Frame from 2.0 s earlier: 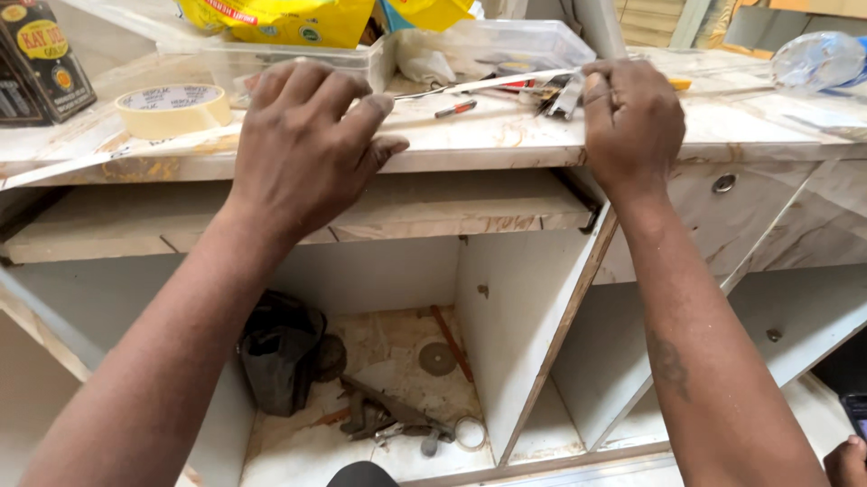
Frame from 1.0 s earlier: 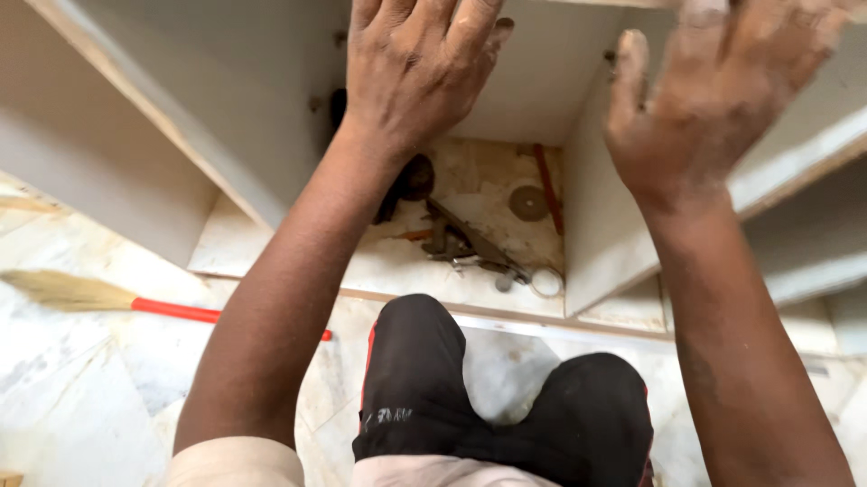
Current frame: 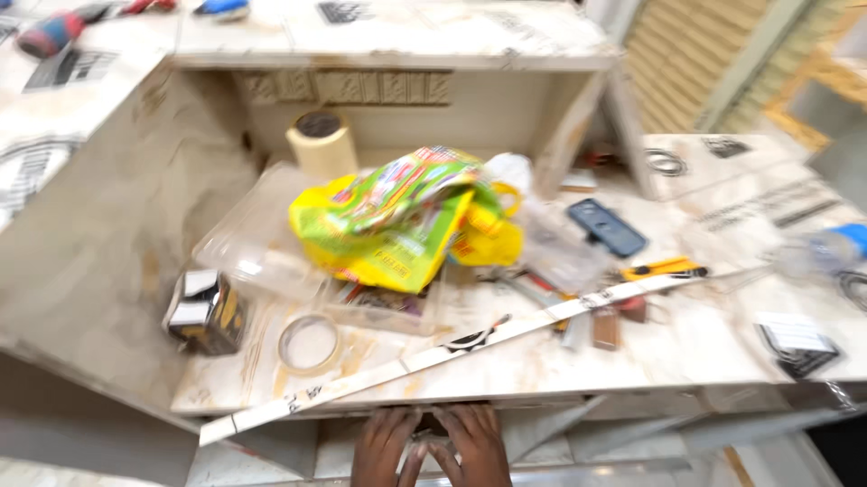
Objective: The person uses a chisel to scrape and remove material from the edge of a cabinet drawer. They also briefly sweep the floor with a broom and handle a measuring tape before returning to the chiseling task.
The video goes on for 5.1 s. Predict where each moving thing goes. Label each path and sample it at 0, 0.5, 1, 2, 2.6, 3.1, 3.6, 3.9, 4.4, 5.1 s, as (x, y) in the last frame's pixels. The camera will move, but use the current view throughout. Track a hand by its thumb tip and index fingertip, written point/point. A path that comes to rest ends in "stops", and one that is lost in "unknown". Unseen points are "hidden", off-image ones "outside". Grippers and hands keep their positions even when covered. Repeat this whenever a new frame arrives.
chisel with red and blue handle: (68, 26) (68, 26) (68, 26) (68, 26) (68, 26) (91, 10) (156, 78) (239, 354) outside (589, 475)
left hand: (426, 449)/(421, 419) outside (532, 410)/(570, 401) outside outside unknown
right hand: (437, 444)/(444, 411) outside/(468, 446) (592, 387)/(519, 375) outside (17, 2)/(42, 7) (94, 24)/(121, 37) (106, 178)/(124, 155) (204, 417)/(233, 388) outside outside/(572, 480)

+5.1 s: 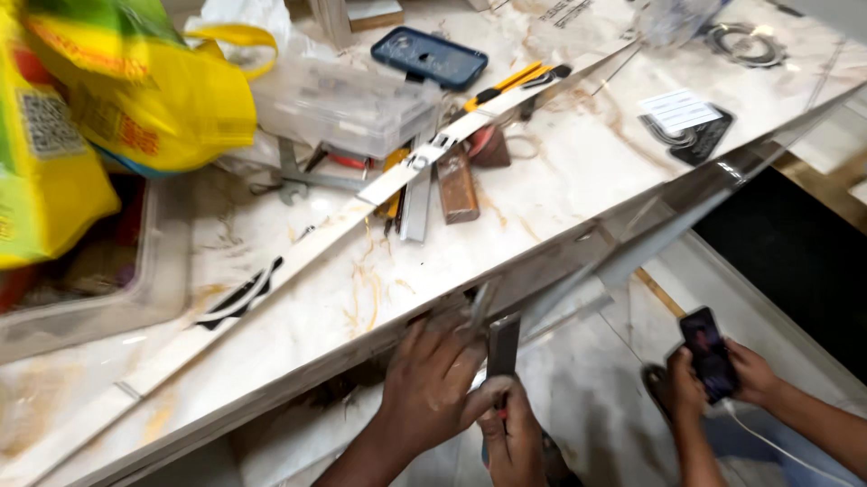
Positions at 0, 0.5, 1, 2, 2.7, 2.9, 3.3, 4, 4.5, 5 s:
chisel with red and blue handle: (500, 381) (477, 352) (485, 336) (490, 327) (490, 331) (493, 325) (492, 324) (495, 326) (495, 329) (497, 334)
left hand: (503, 378)/(481, 346) (479, 324)/(464, 320) (492, 317)/(471, 299) (490, 315)/(472, 305) (493, 317)/(475, 306) (492, 315)/(475, 307) (493, 316)/(478, 312) stops
right hand: (487, 407)/(485, 395) (460, 379)/(487, 338) (466, 352)/(493, 326) (476, 335)/(496, 317) (477, 339)/(495, 320) (481, 327)/(499, 312) (481, 328)/(496, 317) (483, 322)/(496, 312) (480, 325)/(498, 314) (481, 331)/(499, 321)

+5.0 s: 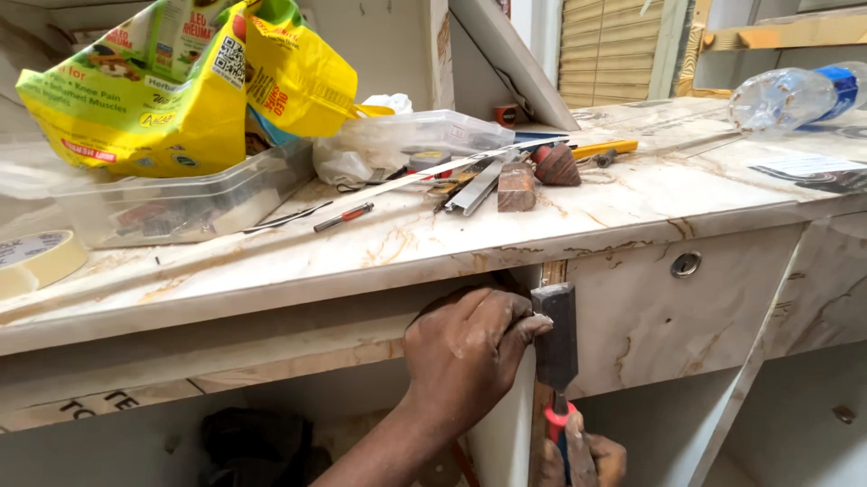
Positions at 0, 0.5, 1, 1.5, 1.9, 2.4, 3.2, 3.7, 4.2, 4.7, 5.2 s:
chisel with red and blue handle: (558, 387) (561, 383) (558, 383) (540, 383) (533, 379) (540, 376) stops
left hand: (545, 317)/(523, 312) (545, 320)/(527, 314) (544, 320)/(525, 315) (550, 316)/(526, 286) (545, 310)/(521, 300) (544, 307)/(518, 308) stops
right hand: (550, 434)/(576, 415) (554, 430)/(579, 409) (549, 443)/(574, 417) (522, 434)/(556, 406) (509, 427)/(550, 396) (527, 431)/(559, 397) (538, 424)/(561, 390) (537, 425)/(565, 391) (534, 427)/(563, 387) (534, 431)/(563, 388) (529, 424)/(555, 386)

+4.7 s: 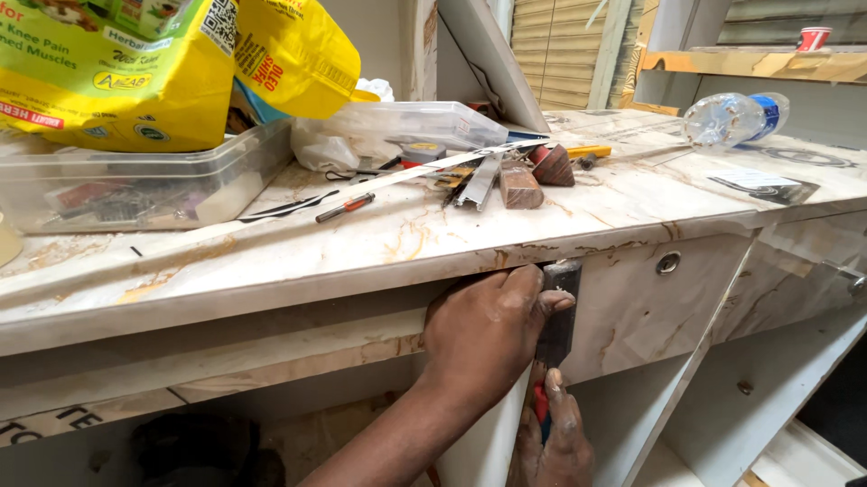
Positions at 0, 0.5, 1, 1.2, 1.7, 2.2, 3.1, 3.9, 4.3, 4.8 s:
left hand: (563, 299)/(529, 305) (563, 295)/(529, 303) (562, 298)/(527, 305) (558, 299)/(525, 306) (559, 303)/(525, 310) (561, 304)/(527, 309) (557, 317)/(525, 309) (561, 311)/(523, 315) stops
right hand: (529, 418)/(559, 377) (527, 413)/(556, 376) (528, 415)/(554, 375) (525, 409)/(553, 376) (524, 408)/(549, 378) (527, 410)/(555, 387) (529, 417)/(551, 387) (526, 418)/(551, 387) (532, 419)/(562, 387) (547, 410)/(569, 377)

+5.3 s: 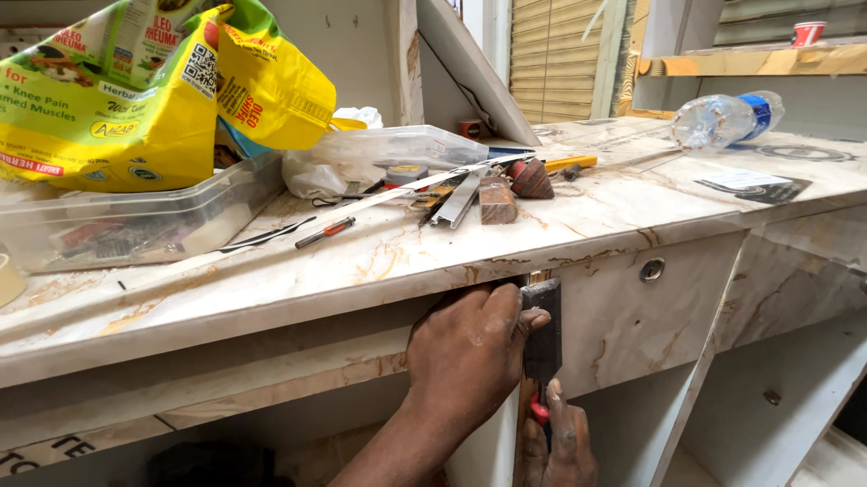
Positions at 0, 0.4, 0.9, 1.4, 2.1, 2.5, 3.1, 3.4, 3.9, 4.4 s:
right hand: (535, 419)/(560, 384) (544, 418)/(563, 381) (543, 416)/(562, 382) (535, 419)/(558, 383) (532, 421)/(558, 385) (534, 430)/(569, 396) (533, 432)/(546, 415) (530, 430)/(549, 410) stops

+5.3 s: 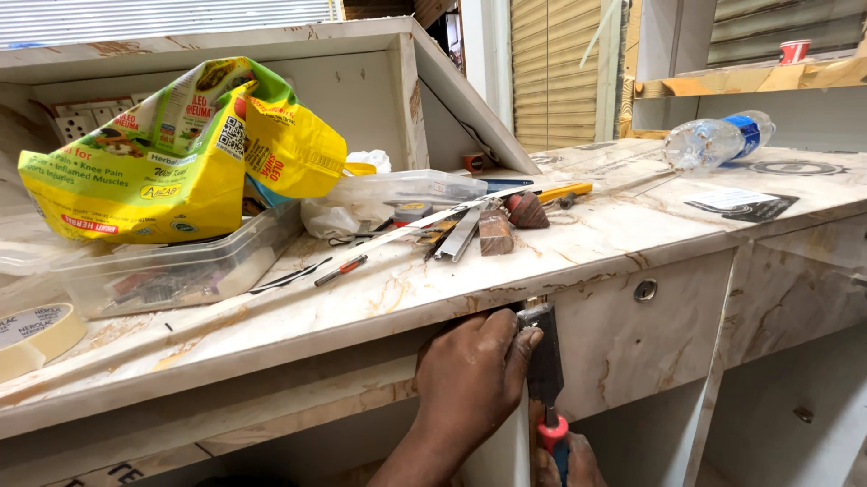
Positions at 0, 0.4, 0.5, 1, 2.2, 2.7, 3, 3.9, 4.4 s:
right hand: (538, 445)/(540, 422) (537, 445)/(539, 421) (536, 447)/(540, 422) (544, 443)/(565, 425) (544, 441)/(560, 423) (545, 447)/(572, 429) (543, 449)/(558, 424) stops

